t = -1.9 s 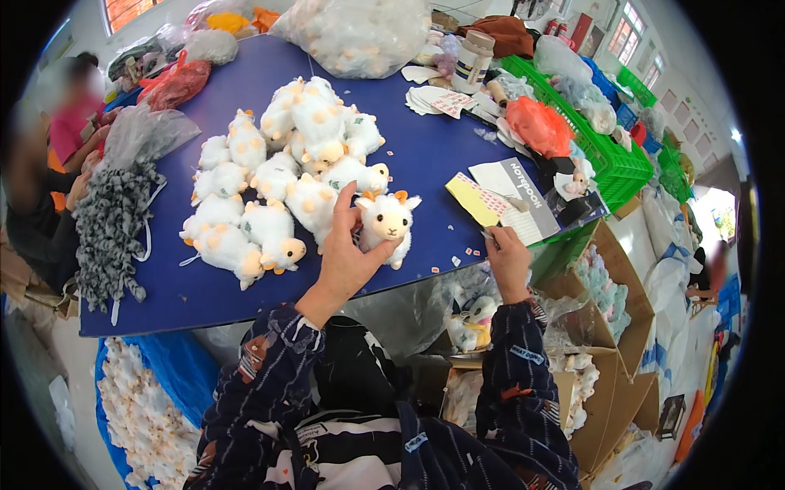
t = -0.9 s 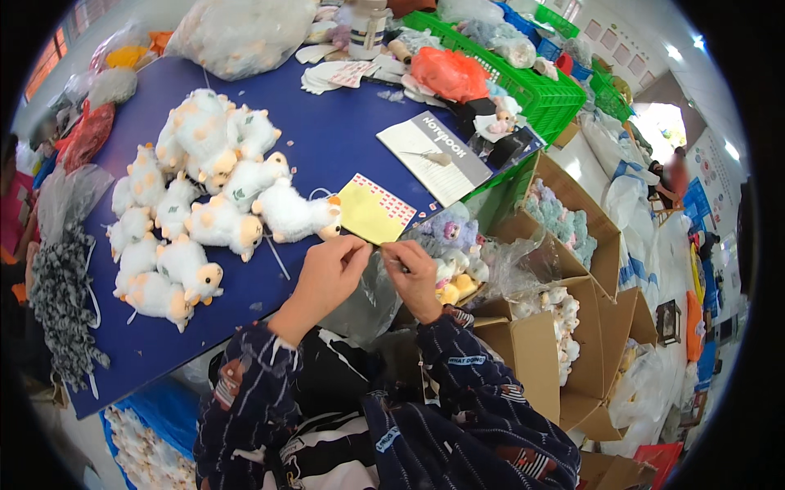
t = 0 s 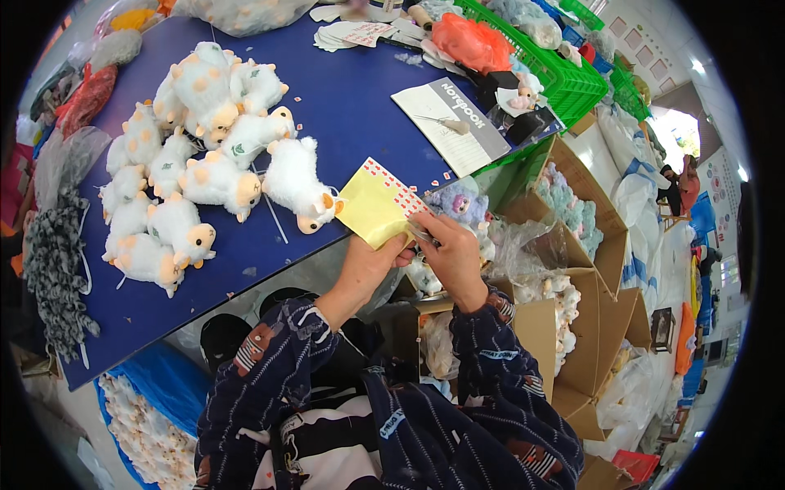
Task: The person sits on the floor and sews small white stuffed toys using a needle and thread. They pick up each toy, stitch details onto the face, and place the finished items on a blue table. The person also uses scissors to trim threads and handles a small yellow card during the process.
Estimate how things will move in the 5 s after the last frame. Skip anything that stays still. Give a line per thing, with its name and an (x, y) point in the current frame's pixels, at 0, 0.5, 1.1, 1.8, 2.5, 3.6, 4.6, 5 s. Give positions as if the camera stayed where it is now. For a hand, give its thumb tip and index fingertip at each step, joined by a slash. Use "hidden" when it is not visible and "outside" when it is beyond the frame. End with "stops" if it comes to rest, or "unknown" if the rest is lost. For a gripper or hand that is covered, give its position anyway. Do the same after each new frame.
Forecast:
white plush goat toy: (300, 184) (300, 184) (300, 184) (292, 252) (314, 331) hidden hidden hidden
yellow sticker sheet: (380, 205) (378, 206) (371, 185) stops
small metal thread snips: (429, 240) (435, 218) (440, 195) (349, 309) (350, 323) hidden (257, 314) (259, 328)
white plush goat toy: (179, 229) (179, 229) (179, 229) (179, 229) (179, 229) (186, 237) (198, 314) (197, 317)
left hand: (405, 235)/(408, 227) (401, 233)/(405, 226) (307, 246)/(328, 210) (313, 276)/(311, 214) (303, 326)/(294, 272) (219, 266)/(211, 237) (230, 328)/(194, 306) (223, 336)/(212, 314)
right hand: (419, 241)/(418, 218) (423, 219)/(423, 210) (416, 195)/(412, 197) (355, 265)/(323, 252) (327, 343)/(329, 302) (351, 277)/(346, 249) (234, 318)/(226, 301) (231, 324)/(231, 320)

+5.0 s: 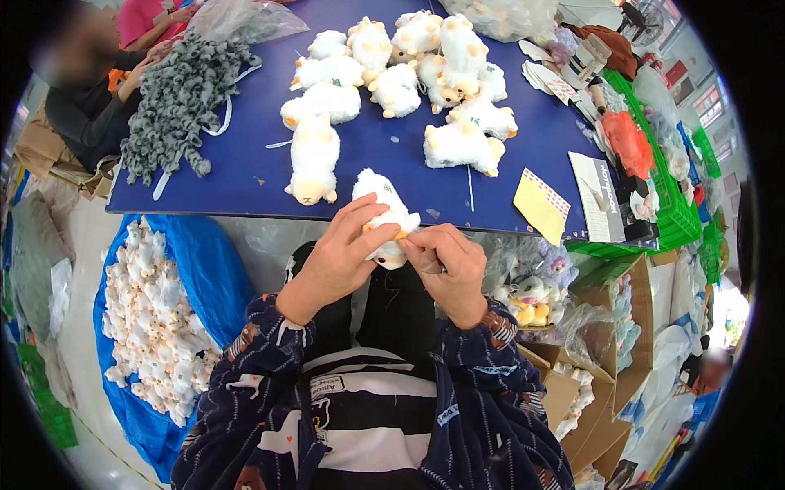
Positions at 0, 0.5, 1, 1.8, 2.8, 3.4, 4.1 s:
small metal thread snips: (434, 260) (433, 258) (454, 265) (461, 231) (441, 233) (425, 265) (479, 227)
white plush goat toy: (384, 218) (386, 220) (391, 219) (407, 226) (391, 245) (391, 234) (386, 227)
left hand: (366, 251)/(396, 224) (374, 250)/(394, 225) (372, 249)/(401, 225) (396, 254)/(396, 187) (392, 267)/(378, 194) (384, 258)/(381, 207) (382, 247)/(361, 179)
right hand: (405, 243)/(412, 239) (406, 245)/(416, 239) (427, 267)/(432, 241) (449, 220)/(444, 197) (416, 230)/(421, 211) (388, 264)/(414, 227) (448, 216)/(442, 221)

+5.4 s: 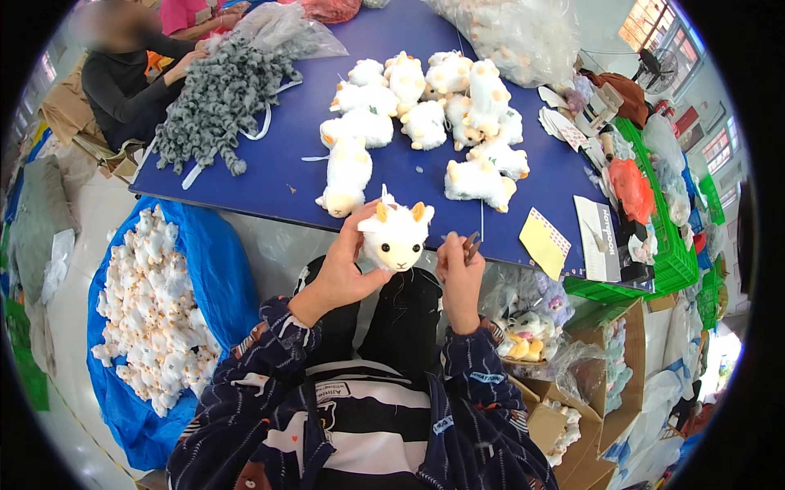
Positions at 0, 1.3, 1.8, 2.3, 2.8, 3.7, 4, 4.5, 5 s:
small metal thread snips: (470, 246) (411, 258) (415, 258) (419, 264) (421, 259) (435, 279) (463, 258) (416, 260) (400, 216)
white plush goat toy: (395, 233) (392, 236) (396, 240) (402, 239) (403, 241) (402, 242) (375, 229) (196, 278) hidden
left hand: (392, 270)/(377, 206) (375, 220)/(386, 200) (396, 261)/(395, 211) (393, 260)/(397, 215) (402, 265)/(402, 221) (393, 246)/(391, 220) (343, 226)/(383, 217) (196, 305)/(179, 268) (336, 252)/(324, 206)
right hand: (445, 239)/(439, 242) (407, 269)/(415, 243) (416, 268)/(423, 246) (420, 275)/(427, 254) (422, 269)/(428, 248) (415, 271)/(422, 255) (438, 254)/(431, 254) (389, 257)/(395, 241) (370, 210)/(383, 199)

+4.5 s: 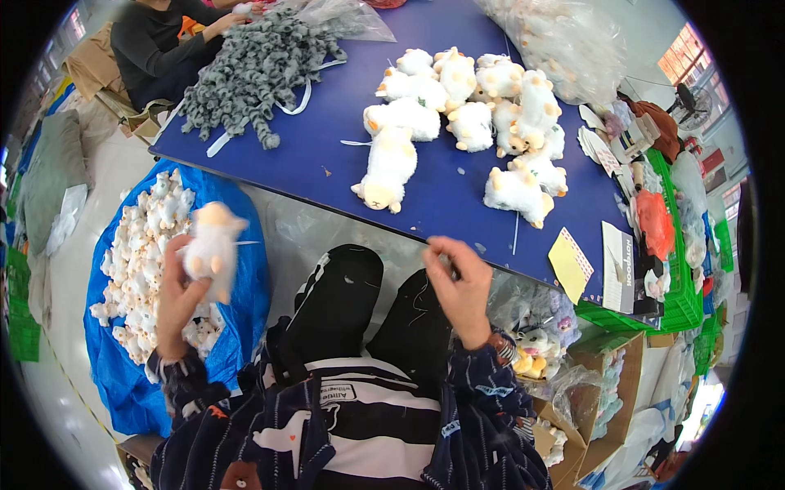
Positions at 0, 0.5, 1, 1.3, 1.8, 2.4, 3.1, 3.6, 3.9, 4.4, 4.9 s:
small metal thread snips: (450, 266) (440, 218) (477, 261) (509, 255) (500, 281) (463, 269) (475, 265) (449, 297) (445, 302) (460, 286) (483, 276)
white plush goat toy: (388, 169) (398, 182) (434, 238) (435, 240) (420, 253) (427, 270) (429, 280) (432, 262) (428, 257) (432, 253) (435, 255)
left hand: (209, 281)/(195, 239) (368, 245)/(363, 195) (425, 266)/(428, 221) (423, 259)/(415, 202) (407, 242)/(408, 208) (415, 257)/(423, 224) (419, 258)/(428, 235) (430, 263)/(421, 224) (430, 247)/(415, 217) (419, 293)/(418, 239) (430, 280)/(429, 240)
right hand: (423, 259)/(432, 243) (410, 207)/(424, 197) (453, 252)/(457, 240) (491, 256)/(490, 268) (477, 286)/(466, 275) (453, 280)/(458, 264) (449, 271)/(446, 272) (418, 299)/(444, 269) (429, 296)/(444, 276) (440, 272)/(449, 262) (454, 261)/(463, 256)

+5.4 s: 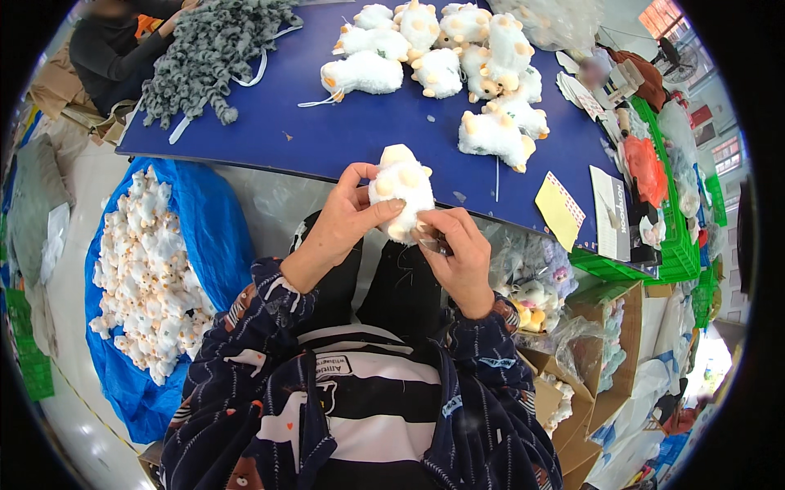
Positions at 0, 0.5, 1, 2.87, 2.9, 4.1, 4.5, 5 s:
small metal thread snips: (432, 239) (459, 232) (426, 234) (467, 212) (467, 213) (436, 212) (429, 236) (454, 233)
white plush goat toy: (401, 194) (396, 181) (382, 200) hidden hidden hidden hidden hidden
white plush goat toy: (494, 137) (494, 137) (494, 137) (406, 209) (406, 210) (403, 208) (404, 194) (397, 197)
left hand: (397, 202)/(387, 174) (365, 168)/(390, 163) (351, 210)/(363, 173) (381, 226)/(389, 187) (380, 221)/(387, 187) (411, 245)/(400, 197) (388, 188)/(402, 181) (386, 197)/(381, 168)
right hand: (418, 237)/(424, 218) (430, 223)/(437, 218) (397, 234)/(405, 218) (441, 207)/(437, 199) (438, 208)/(434, 200) (404, 210)/(430, 195) (408, 228)/(419, 204) (420, 231)/(431, 207)

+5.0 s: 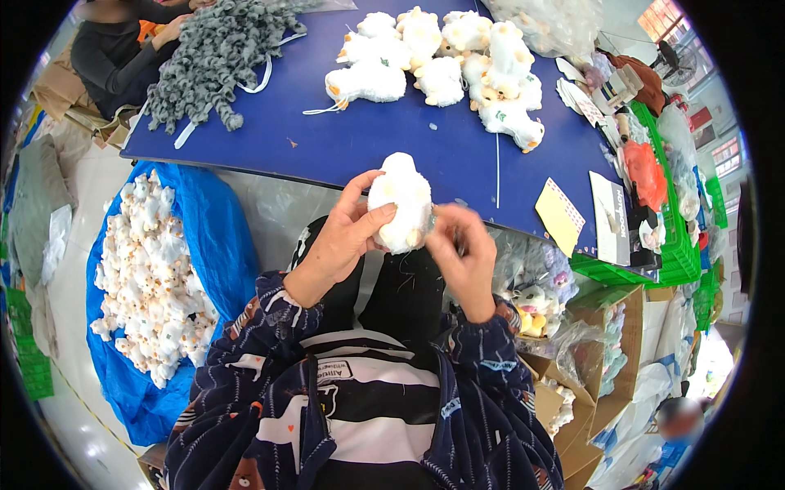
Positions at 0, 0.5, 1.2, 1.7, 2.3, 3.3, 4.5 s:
small metal thread snips: (456, 239) (483, 219) (509, 198) (524, 186) (468, 233) (463, 242) (397, 262)
white plush goat toy: (401, 203) (417, 190) (153, 215) hidden hidden hidden hidden
white plush goat toy: (512, 122) (512, 122) (512, 122) (477, 139) (407, 231) (408, 218) (367, 200)
left hand: (390, 203)/(385, 174) (367, 211)/(385, 216) (141, 236)/(157, 206) (324, 188)/(337, 171) (403, 264)/(389, 192) (380, 220)/(388, 205) (339, 217)/(368, 220)
right hand: (423, 237)/(434, 214) (457, 213)/(451, 214) (504, 159)/(514, 149) (509, 175)/(516, 167) (443, 224)/(437, 214) (433, 235)/(438, 229) (380, 255)/(379, 244)

